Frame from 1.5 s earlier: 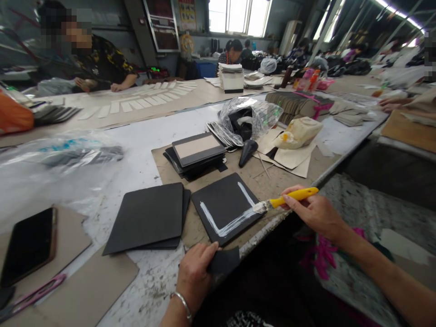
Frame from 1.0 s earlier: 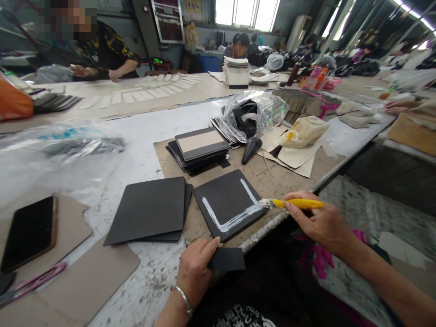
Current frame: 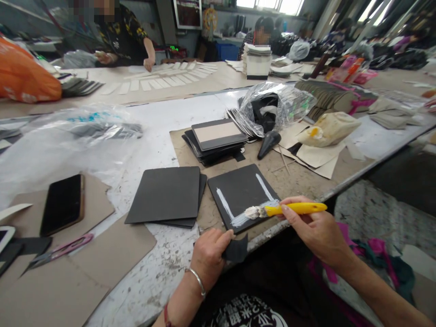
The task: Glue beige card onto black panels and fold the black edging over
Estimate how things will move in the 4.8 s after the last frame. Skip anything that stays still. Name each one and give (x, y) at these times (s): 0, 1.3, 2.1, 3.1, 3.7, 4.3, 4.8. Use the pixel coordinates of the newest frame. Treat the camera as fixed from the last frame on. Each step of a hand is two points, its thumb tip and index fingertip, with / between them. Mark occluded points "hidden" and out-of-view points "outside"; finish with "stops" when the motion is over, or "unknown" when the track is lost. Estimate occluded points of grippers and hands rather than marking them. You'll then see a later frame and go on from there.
yellow-handled glue brush: (286, 210) (300, 183) (238, 186) (261, 210) (306, 201) (314, 205) (297, 208)
right hand: (284, 209)/(279, 207) (298, 182)/(295, 182) (236, 188)/(231, 185) (258, 211)/(255, 210) (302, 199)/(299, 197) (310, 203)/(305, 201) (292, 207)/(287, 206)

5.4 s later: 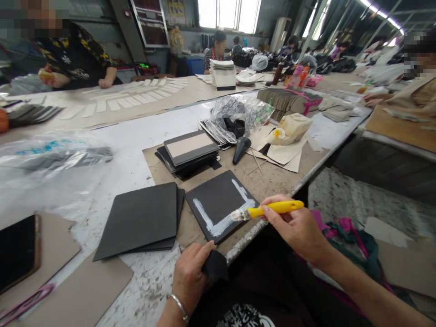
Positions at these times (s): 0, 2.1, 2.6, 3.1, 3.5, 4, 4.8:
yellow-handled glue brush: (268, 210) outside outside (398, 232) (285, 218) (262, 188) (258, 197)
beige card: hidden outside outside (315, 193) (232, 216) (219, 200) (223, 204)
black edging strip: (215, 266) hidden hidden (213, 254) (185, 251) (184, 229) (197, 222)
right hand: (264, 208)/(260, 206) (396, 287)/(405, 290) outside (357, 217)/(372, 229) (264, 219)/(277, 223) (248, 196)/(255, 200) (248, 201)/(255, 203)

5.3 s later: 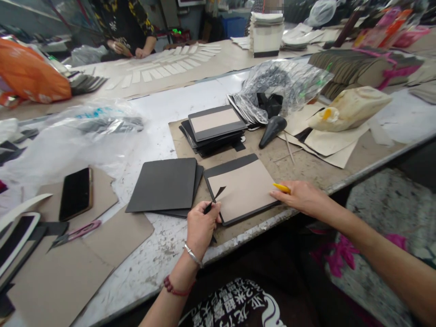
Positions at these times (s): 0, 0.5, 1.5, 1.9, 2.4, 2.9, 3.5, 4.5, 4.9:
beige card: (243, 189) (240, 190) (237, 195) (242, 193) (242, 191) (240, 192) (236, 197) (243, 191) (241, 190)
left hand: (222, 201)/(218, 210) (222, 202)/(218, 209) (227, 200)/(219, 211) (222, 200)/(218, 210) (221, 202)/(218, 211) (224, 201)/(218, 211) (228, 201)/(219, 213) (222, 202)/(217, 211) (215, 210)/(216, 208)

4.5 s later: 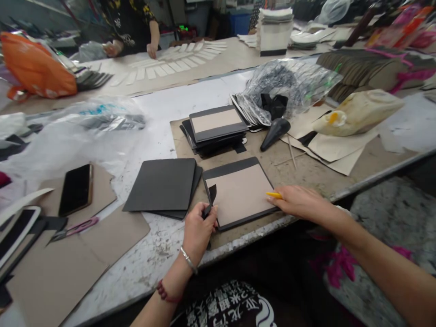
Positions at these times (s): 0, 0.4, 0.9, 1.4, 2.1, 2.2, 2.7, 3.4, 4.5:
yellow-handled glue brush: (277, 195) (277, 196) (276, 196) (277, 196) (340, 197) (346, 204) (268, 216) (310, 205) (254, 231)
beige card: (242, 193) (240, 193) (239, 191) (237, 185) (244, 193) (239, 193) stops
black edging strip: (210, 202) (215, 208) (241, 223) (250, 201) (217, 191) (233, 172) (206, 200) (216, 202) (216, 211)
left hand: (218, 206)/(213, 214) (212, 213)/(213, 210) (229, 209)/(234, 207) (253, 205)/(265, 190) (252, 194)/(258, 185) (239, 184)/(244, 182) (212, 203)/(210, 192) (211, 208)/(214, 195) (209, 212)/(211, 198)
right hand: (267, 196)/(276, 200) (268, 197)/(275, 199) (270, 198)/(275, 199) (271, 196)/(275, 200) (327, 180)/(320, 194) (342, 184)/(328, 198) (269, 203)/(266, 207) (308, 197)/(307, 200) (253, 222)/(247, 224)

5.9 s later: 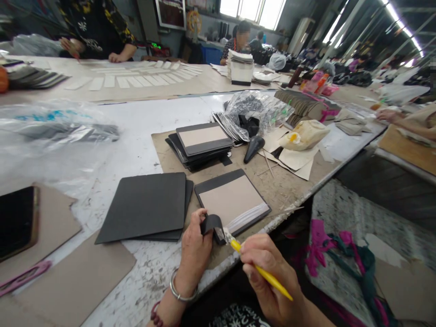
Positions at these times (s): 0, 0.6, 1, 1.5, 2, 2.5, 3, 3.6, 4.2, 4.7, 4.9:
yellow-handled glue brush: (256, 263) (284, 204) (273, 198) (277, 218) (268, 221) (289, 241) (291, 210) (277, 209) (276, 207) stops
black edging strip: (213, 225) (213, 228) (214, 227) (218, 219) (239, 236) (251, 274) (247, 220) (244, 219) stops
left hand: (207, 225)/(207, 211) (207, 226)/(210, 213) (207, 227)/(210, 213) (215, 220)/(218, 218) (252, 249)/(251, 254) (252, 284)/(245, 295) (231, 225)/(222, 233) (225, 220)/(216, 234) (228, 219)/(215, 233) (223, 221)/(215, 233) (221, 221)/(215, 232)
right hand: (251, 265)/(242, 263) (275, 201)/(276, 207) (266, 198)/(267, 205) (261, 228)/(262, 223) (246, 227)/(253, 229) (270, 243)/(274, 248) (273, 210)/(277, 217) (267, 207)/(274, 214) stops

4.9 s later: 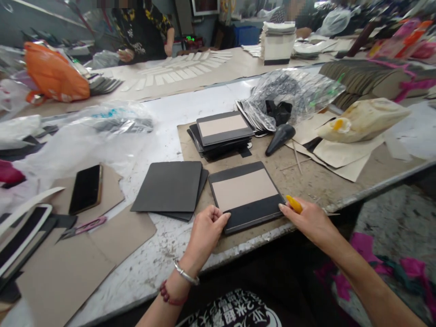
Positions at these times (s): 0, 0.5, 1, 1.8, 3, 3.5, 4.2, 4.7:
yellow-handled glue brush: (295, 204) (295, 204) (292, 205) (291, 204) (303, 211) (293, 204) (328, 219) (303, 182)
black square panel: (236, 172) (236, 172) (236, 172) (236, 172) (236, 172) (236, 172) (251, 187) (243, 171)
beige card: (245, 190) (245, 190) (245, 190) (245, 190) (245, 190) (245, 190) (251, 183) (238, 162)
black edging strip: (253, 213) (253, 213) (253, 213) (253, 215) (258, 211) (259, 212) (260, 213) (246, 185)
left hand: (228, 212)/(221, 221) (228, 214)/(221, 222) (227, 214)/(221, 222) (227, 214)/(220, 222) (252, 234)/(252, 205) (251, 232)/(256, 210) (230, 223)/(220, 198) (217, 182)/(221, 195)
right hand: (281, 205)/(289, 213) (281, 204)/(287, 211) (281, 205)/(287, 211) (282, 205)/(284, 209) (280, 199)/(280, 198) (293, 204)/(285, 206) (291, 191)/(302, 201) (274, 163)/(289, 178)

